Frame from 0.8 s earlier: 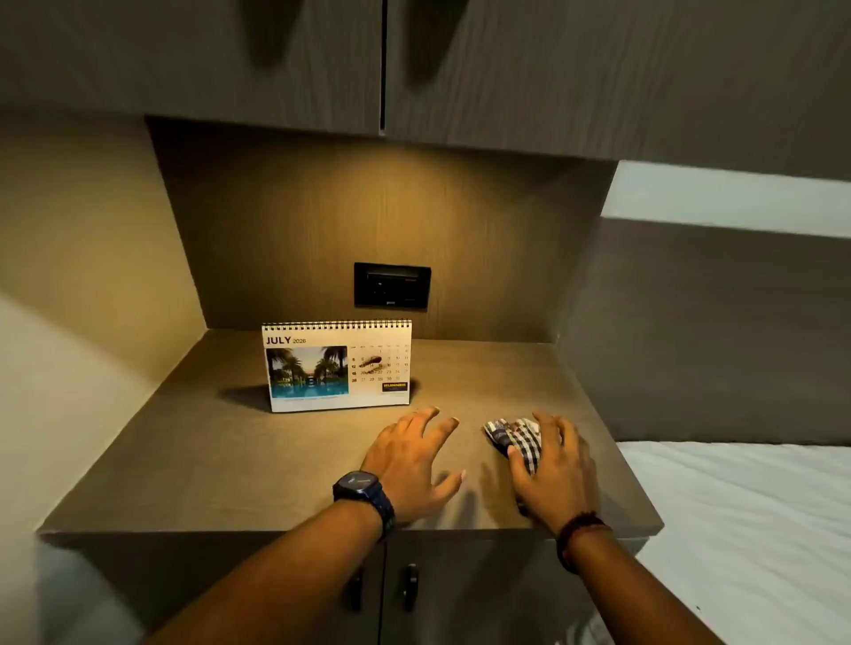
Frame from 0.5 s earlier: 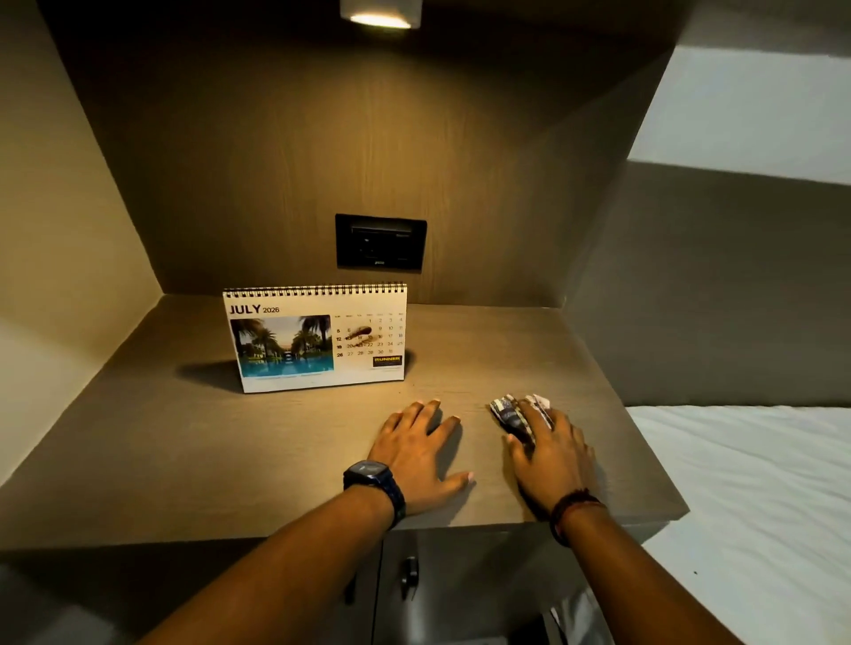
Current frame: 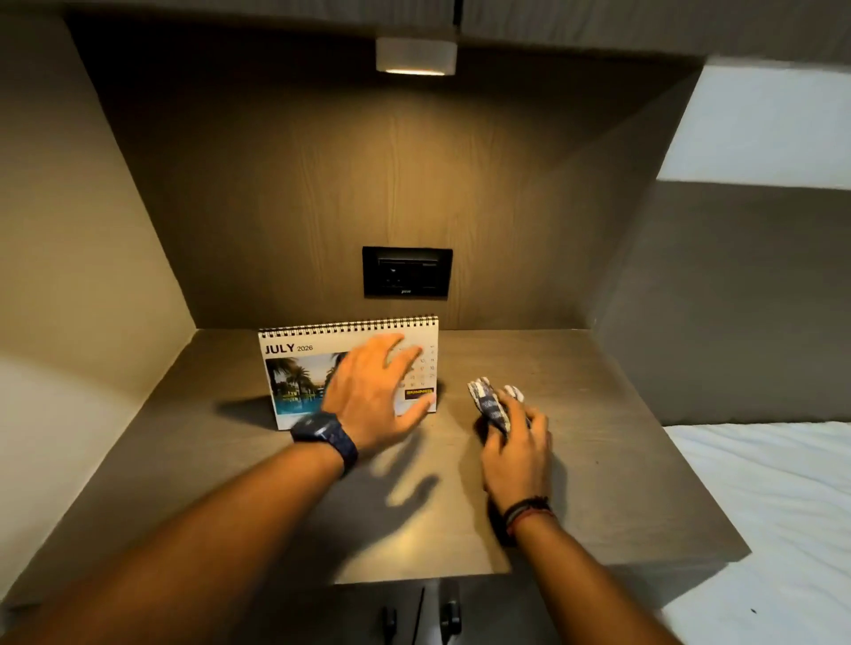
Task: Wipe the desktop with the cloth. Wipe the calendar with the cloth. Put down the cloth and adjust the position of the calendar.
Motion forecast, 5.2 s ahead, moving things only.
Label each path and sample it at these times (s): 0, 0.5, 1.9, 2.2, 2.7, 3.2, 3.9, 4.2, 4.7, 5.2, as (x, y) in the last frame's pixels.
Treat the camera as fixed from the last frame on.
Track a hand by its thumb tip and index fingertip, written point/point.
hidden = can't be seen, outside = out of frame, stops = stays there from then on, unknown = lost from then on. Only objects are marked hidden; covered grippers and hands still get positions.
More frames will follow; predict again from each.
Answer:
spiral desk calendar: (346, 371) (363, 368) (375, 368) (375, 368) (375, 368) (374, 369) (370, 368) stops
checkered cloth: (495, 410) (409, 355) (420, 370) (397, 373) (404, 363) (383, 368) (405, 374) (543, 398) (578, 446) (594, 468)
left hand: (431, 393)/(415, 345) (386, 314)/(368, 326) (399, 317)/(388, 318) (399, 318)/(388, 317) (398, 319)/(387, 318) (399, 319)/(388, 320) (396, 321)/(383, 309) (447, 353)/(435, 288) (521, 498)/(502, 438) (355, 356)/(279, 332)
right hand: (496, 430)/(501, 393) (405, 380)/(425, 346) (414, 393)/(438, 368) (397, 399)/(417, 364) (405, 388)/(429, 358) (380, 394)/(403, 355) (414, 394)/(421, 353) (550, 417)/(555, 381) (563, 458)/(575, 425) (453, 347)/(485, 327)

